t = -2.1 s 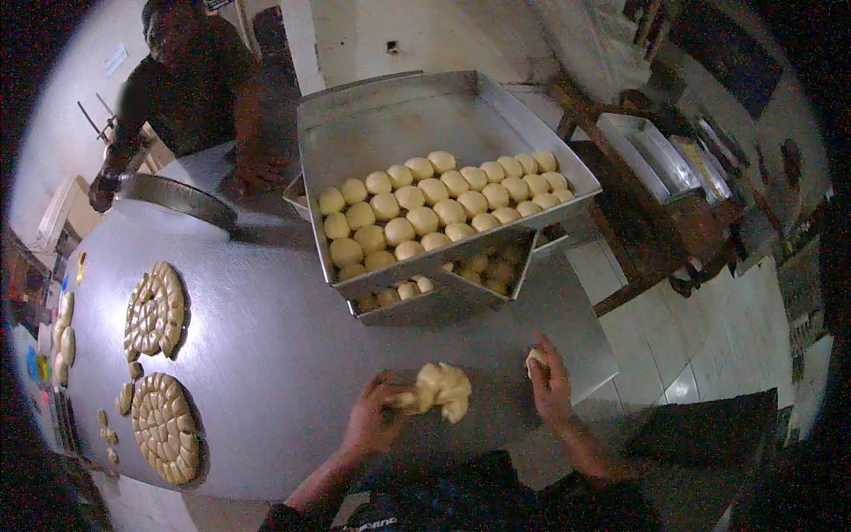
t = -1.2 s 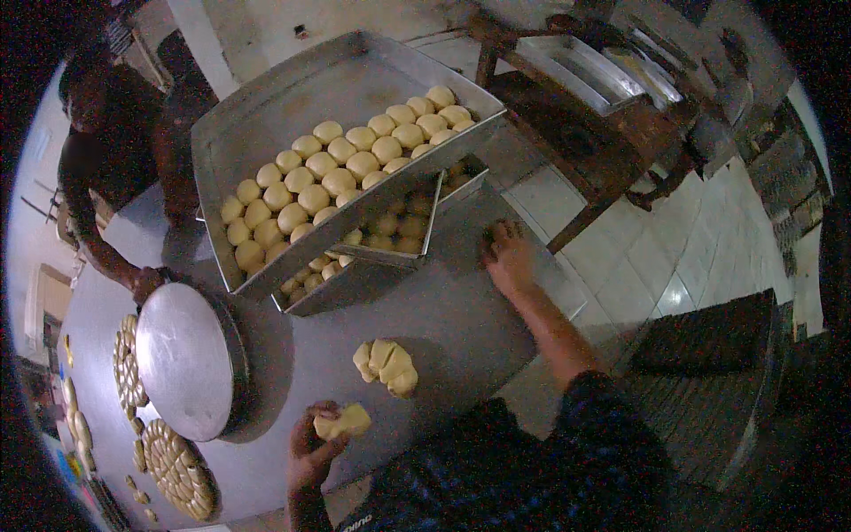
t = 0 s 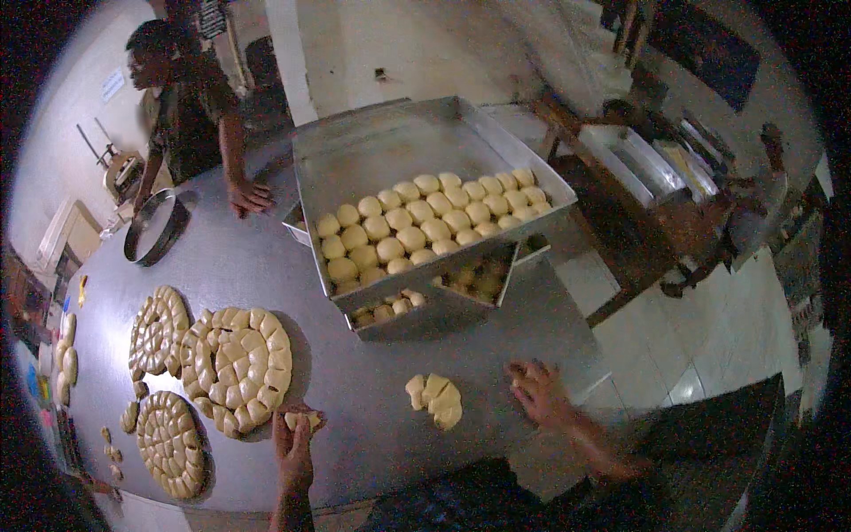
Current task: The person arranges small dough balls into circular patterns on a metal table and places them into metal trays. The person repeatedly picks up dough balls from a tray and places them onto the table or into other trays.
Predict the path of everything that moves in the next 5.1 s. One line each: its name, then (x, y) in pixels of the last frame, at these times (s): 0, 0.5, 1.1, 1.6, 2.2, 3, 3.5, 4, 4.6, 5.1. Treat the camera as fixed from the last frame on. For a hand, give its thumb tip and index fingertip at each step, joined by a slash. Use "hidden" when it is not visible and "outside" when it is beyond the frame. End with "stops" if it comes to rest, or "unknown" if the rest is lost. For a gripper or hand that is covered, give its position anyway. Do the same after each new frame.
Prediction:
small dough ball: (517, 383) (531, 355) (546, 319) (465, 175) stops
small dough ball: (302, 420) (339, 423) (341, 416) (381, 414) hidden hidden (548, 264) (480, 167) stops
small dough ball: (416, 390) (416, 390) (416, 390) (416, 390) (437, 385) (344, 407) (328, 423) (416, 375) (491, 349) (535, 330)
small dough ball: hidden hidden hidden hidden hidden (426, 394) (426, 394) (436, 408) (447, 423) (365, 420)
small dough ball: hidden hidden hidden hidden hidden (439, 403) (439, 403) (439, 403) (390, 412) (352, 417)
small dough ball: hidden hidden hidden hidden hidden (446, 416) (446, 416) (446, 416) (389, 419) (339, 418)
left hand: (316, 418)/(309, 414) (332, 423)/(334, 421) (359, 421)/(344, 414) (391, 415)/(389, 406) (433, 399)/(438, 381) (354, 417)/(343, 402) (350, 412)/(340, 411) (426, 392)/(409, 378) (444, 432)/(451, 412) (350, 431)/(345, 405)
right hand: (508, 380)/(504, 359) (514, 319)/(527, 310) (553, 314)/(551, 296) (496, 173)/(486, 169) (499, 348)/(506, 334) (483, 358)/(485, 340) (564, 253)/(557, 239) (489, 257)/(491, 232) (471, 388)/(476, 371) (507, 352)/(515, 343)

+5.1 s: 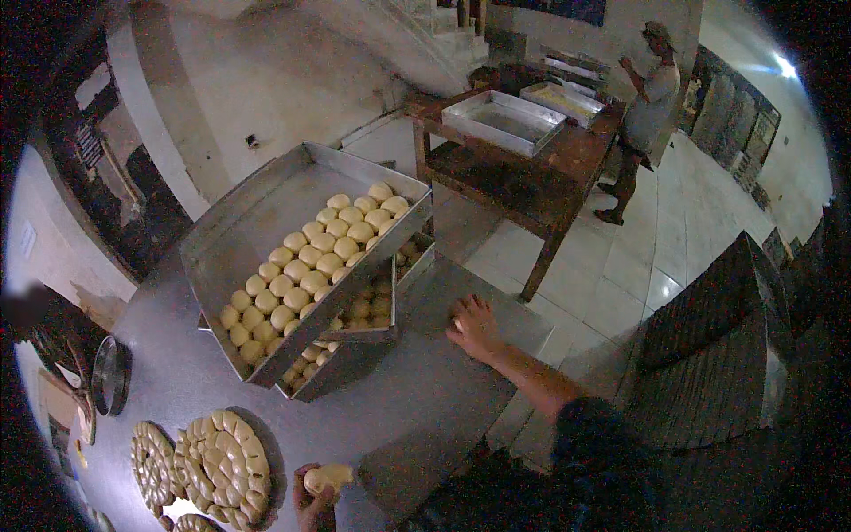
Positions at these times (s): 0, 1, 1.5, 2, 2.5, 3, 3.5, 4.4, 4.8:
small dough ball: (459, 323) (355, 157) (342, 198) stops
small dough ball: (340, 473) (364, 435) (415, 416) (355, 357) (284, 270) (224, 177) (210, 311) stops
small dough ball: (327, 476) (351, 446) (313, 483) (304, 522) (325, 498) (330, 482) (349, 474) (421, 393) (450, 347)
small dough ball: (314, 481) (340, 458) (307, 495) (297, 527) (318, 508) (332, 499) (353, 485) (309, 512) (290, 504)
left hand: (331, 489)/(316, 468) (364, 454)/(339, 443) (323, 488)/(306, 480) (307, 530)/(291, 516) (331, 514)/(312, 494) (340, 498)/(312, 487) (359, 493)/(338, 476) (310, 514)/(296, 506) (295, 499)/(282, 503)
right hand: (437, 358)/(441, 346) (354, 132)/(356, 126) (426, 425)/(408, 413) (428, 380)/(430, 362) (419, 385)/(418, 372) (223, 167)/(221, 154) (356, 470)/(333, 464) (404, 386)/(405, 373) (456, 351)/(443, 339)

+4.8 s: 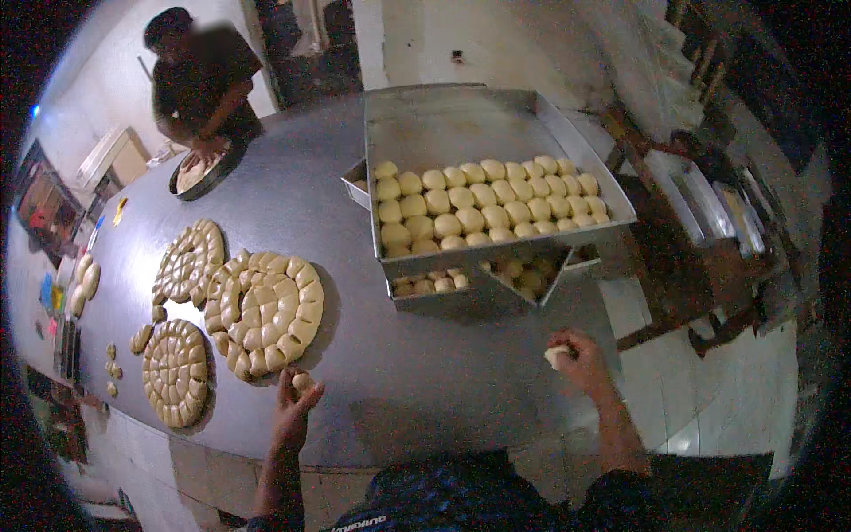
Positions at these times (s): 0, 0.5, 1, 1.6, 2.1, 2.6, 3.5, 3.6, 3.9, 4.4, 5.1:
small dough ball: (557, 355) (401, 167) stops
small dough ball: (302, 382) (312, 419) (499, 394) (519, 358) (533, 332) (536, 108) (424, 164) stops
small dough ball: hidden hidden (192, 398) (198, 391) (321, 397) (321, 403) hidden hidden hidden (541, 369) (440, 160)
small dough ball: hidden hidden (187, 413) (187, 413) (187, 413) (187, 413) (187, 413) (187, 413) (184, 402) (255, 399) (304, 411)
left hand: (317, 385)/(301, 380) (303, 411)/(302, 408) (251, 421)/(245, 411) (207, 399)/(195, 383) (331, 400)/(325, 392) (334, 407)/(318, 394) (206, 408)/(193, 393) (206, 411)/(193, 396) (199, 400)/(188, 391) (272, 391)/(261, 373) (301, 405)/(312, 400)
right hand: (557, 362)/(554, 344) (406, 121)/(413, 117) (485, 396)/(480, 377) (475, 348)/(484, 337) (511, 336)/(517, 329) (530, 118)/(541, 97) (455, 354)/(465, 334) (447, 359)/(458, 340) (489, 340)/(500, 332) (526, 371)/(528, 358) (383, 238)/(370, 220)

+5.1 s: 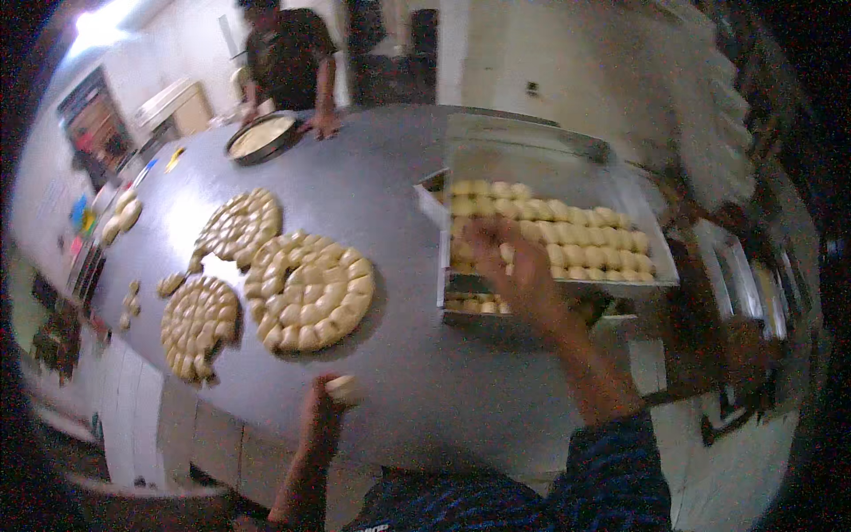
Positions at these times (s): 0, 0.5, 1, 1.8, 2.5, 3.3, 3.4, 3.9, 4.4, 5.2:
small dough ball: (343, 388) (503, 392) (561, 312) (642, 144) (559, 195) stops
small dough ball: (203, 368) (203, 368) (218, 350) (401, 382) (529, 420) (574, 404) (579, 402) (607, 389) (578, 199) (578, 199)
small dough ball: (187, 370) (187, 370) (203, 348) (380, 376) (322, 367) (353, 381) (368, 384) (357, 377) (373, 395) (537, 416)
small dough ball: hidden hidden hidden hidden hidden hidden hidden hidden (201, 351) (189, 336)
left hand: (342, 382)/(353, 380) (207, 362)/(193, 365) (226, 353)/(211, 345) (375, 376)/(364, 361) (331, 369)/(325, 362) (366, 387)/(352, 381) (377, 384)/(359, 380) (378, 384)/(364, 378) (369, 391)/(372, 386) (195, 332)/(178, 341)
right hand: (484, 253)/(475, 232) (510, 376)/(516, 361) (504, 381)/(515, 377) (627, 155)/(632, 146) (519, 420)/(524, 400) (557, 376)/(565, 375) (545, 385)/(552, 383) (611, 386)/(614, 366) (586, 167)/(585, 163) (535, 399)/(548, 387)

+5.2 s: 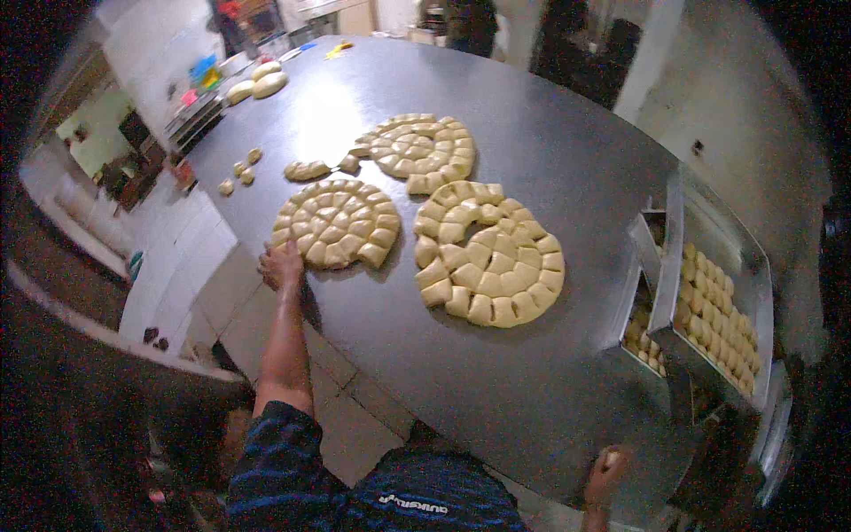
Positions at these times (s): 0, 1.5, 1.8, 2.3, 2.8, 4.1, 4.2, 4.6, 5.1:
small dough ball: (610, 459) (731, 292) stops
small dough ball: (287, 247) (638, 426) (626, 467) (641, 467) (655, 467) hidden hidden hidden (738, 301)
small dough ball: (279, 238) (648, 429) (528, 382) (515, 396) (570, 386) (606, 454) (608, 457) (678, 427) (757, 372)
small dough ball: hidden hidden hidden hidden hidden (329, 260) (329, 260) (345, 265) (526, 383)
small dough ball: hidden hidden hidden hidden hidden (308, 258) (309, 256) (325, 264) (486, 377)
left hand: (290, 242)/(263, 244) (574, 417)/(573, 396) (482, 358)/(477, 355) (473, 361)/(473, 360) (526, 383)/(521, 365) (329, 285)/(319, 270) (335, 275)/(320, 249) (340, 292)/(337, 279) (493, 379)/(489, 358)
right hand: (615, 443)/(628, 436) (624, 413)/(640, 377) (606, 460)/(621, 443) (645, 423)/(652, 426) (648, 467)/(656, 458) (594, 431)/(609, 421) (610, 445)/(626, 439) (640, 441)/(651, 440) (631, 442)/(640, 437)

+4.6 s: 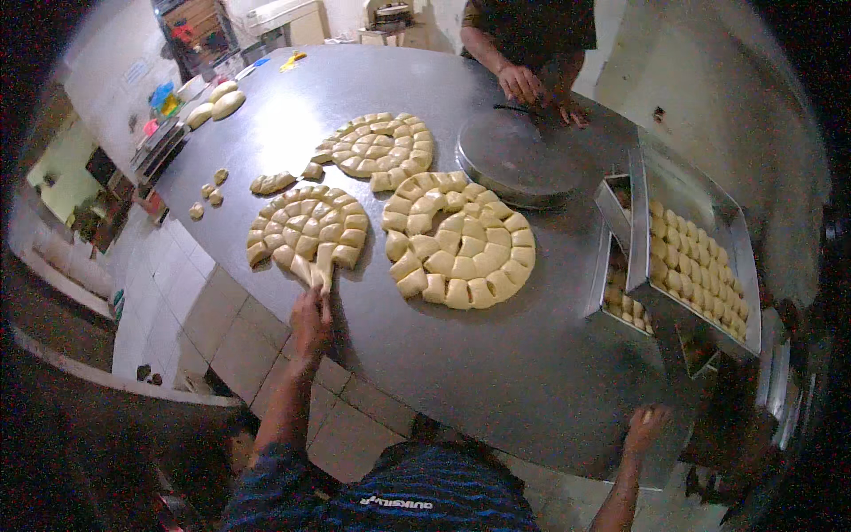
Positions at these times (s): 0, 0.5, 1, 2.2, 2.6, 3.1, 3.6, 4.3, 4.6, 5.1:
small dough ball: (670, 381) (737, 314) (782, 243) (707, 255) (732, 266) (732, 266) (732, 266) (732, 266) (732, 266) hidden
small dough ball: (323, 270) (514, 357) (551, 385) (548, 407) (619, 411) (642, 413) (656, 415) (804, 252) hidden hidden
small dough ball: (304, 271) (474, 355) (523, 373) (522, 395) (601, 400) (454, 360) (500, 358) (514, 377) (534, 384) (602, 407)
left hand: (322, 297)/(317, 285) (481, 357)/(474, 338) (527, 378)/(515, 353) (529, 400)/(515, 369) (590, 407)/(595, 385) (465, 361)/(458, 353) (498, 354)/(489, 348) (522, 374)/(515, 368) (533, 391)/(525, 377) (365, 301)/(357, 294)
right hand: (639, 402)/(651, 399) (631, 403)/(639, 398) (784, 250)/(786, 246) (719, 244)/(716, 241) (621, 415)/(616, 385) (604, 396)/(616, 392) (639, 406)/(648, 404) (787, 256)/(791, 251) (733, 290)/(729, 276) (605, 397)/(612, 378)

